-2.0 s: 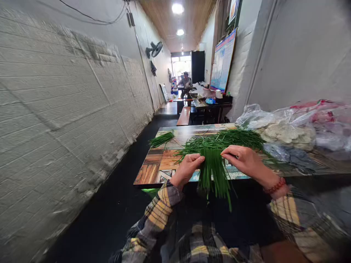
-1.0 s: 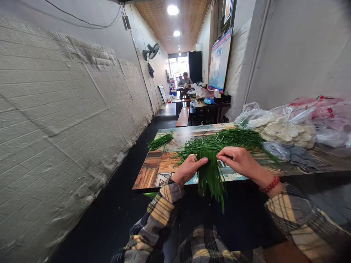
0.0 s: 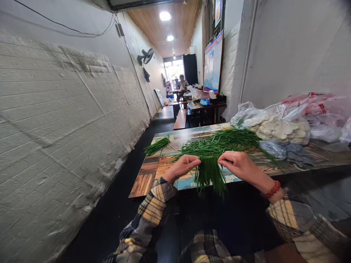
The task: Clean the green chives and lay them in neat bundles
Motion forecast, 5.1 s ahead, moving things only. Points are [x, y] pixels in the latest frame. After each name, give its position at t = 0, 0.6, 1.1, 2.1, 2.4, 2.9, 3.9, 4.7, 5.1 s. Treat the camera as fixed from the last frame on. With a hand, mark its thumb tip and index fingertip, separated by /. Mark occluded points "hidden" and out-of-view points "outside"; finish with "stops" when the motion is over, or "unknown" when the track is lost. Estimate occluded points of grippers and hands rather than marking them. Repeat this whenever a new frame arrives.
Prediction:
bunch of green chives on a skewer: [210, 173] [208, 170] [209, 178] [212, 190] [211, 191] [212, 192] [213, 185] [209, 196] [208, 190]
left hand: [202, 161]/[192, 168] [207, 170]/[211, 163] [211, 169]/[217, 167] [218, 175]/[216, 178] [217, 177]/[215, 179] [217, 178]/[213, 179] [191, 158]/[203, 159] [215, 180]/[215, 186] [211, 176]/[211, 179]
right hand: [220, 161]/[220, 166] [220, 161]/[220, 165] [221, 156]/[218, 156] [203, 164]/[207, 163] [202, 166]/[204, 163] [204, 164]/[207, 167] [210, 160]/[215, 167] [214, 168]/[214, 172] [214, 166]/[214, 172]

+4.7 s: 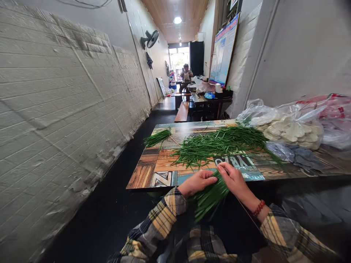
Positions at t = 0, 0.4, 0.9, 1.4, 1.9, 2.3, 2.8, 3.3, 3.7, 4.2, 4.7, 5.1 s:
bunch of green chives on a skewer: [212, 195] [210, 189] [208, 175] [209, 172] [209, 172] [208, 171] [208, 168] stops
left hand: [220, 180]/[218, 185] [214, 175]/[214, 178] [205, 151]/[206, 153] [205, 154]/[206, 152] [205, 153]/[205, 156] [208, 148]/[208, 149] [212, 151]/[212, 153] [214, 152]/[213, 154] [212, 149]/[213, 155] [214, 153]/[215, 156] [215, 150]/[211, 160] [214, 149]/[209, 159]
right hand: [219, 167]/[217, 171] [217, 164]/[216, 170] [218, 158]/[217, 163] [219, 156]/[217, 160] [218, 157]/[217, 159] [218, 155]/[217, 158] [218, 154]/[216, 156] [219, 154]/[215, 156] stops

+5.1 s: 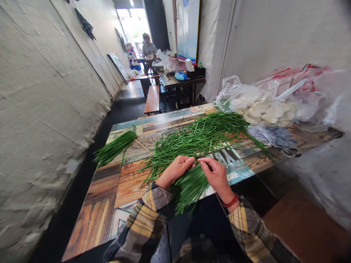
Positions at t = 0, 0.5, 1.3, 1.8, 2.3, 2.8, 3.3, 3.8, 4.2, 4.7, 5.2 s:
left hand: [197, 158]/[191, 170] [196, 161]/[195, 167] [195, 158]/[196, 161] [196, 161]/[198, 161] [197, 161]/[199, 161] [196, 161]/[199, 161] [195, 164]/[199, 165] [195, 165]/[199, 167] [192, 160]/[196, 161] [182, 155]/[184, 153] [182, 152]/[184, 154]
right hand: [203, 162]/[198, 162] [204, 161]/[201, 160] [203, 162]/[200, 162] [203, 162]/[200, 163] [203, 162]/[200, 162] [202, 162]/[201, 163] [202, 164]/[201, 157] [201, 164]/[201, 155] [201, 163]/[200, 163] stops

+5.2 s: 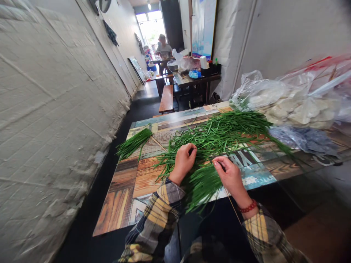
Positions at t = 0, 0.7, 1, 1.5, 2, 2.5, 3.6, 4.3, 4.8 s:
left hand: [195, 150]/[197, 152] [203, 156]/[205, 158] [206, 159]/[210, 160] [208, 159]/[210, 162] [207, 157]/[208, 159] [209, 161]/[212, 162] [208, 161]/[212, 163] [200, 152]/[203, 153] [196, 152]/[197, 154]
right hand: [214, 162]/[213, 162] [216, 161]/[213, 160] [216, 161]/[213, 160] [216, 161]/[213, 161] [215, 162]/[213, 163] [216, 162]/[213, 162] [216, 162]/[216, 153] [215, 162]/[214, 162] [215, 162]/[213, 161]

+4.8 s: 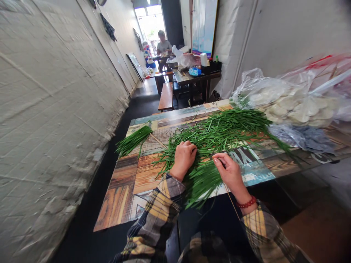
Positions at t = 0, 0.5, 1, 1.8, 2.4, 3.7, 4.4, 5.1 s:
left hand: [197, 149]/[197, 151] [196, 153]/[198, 153] [196, 149]/[198, 152] [201, 151]/[203, 153] [206, 156]/[205, 162] [208, 159]/[210, 160] [207, 159]/[209, 159] [208, 161]/[210, 163]

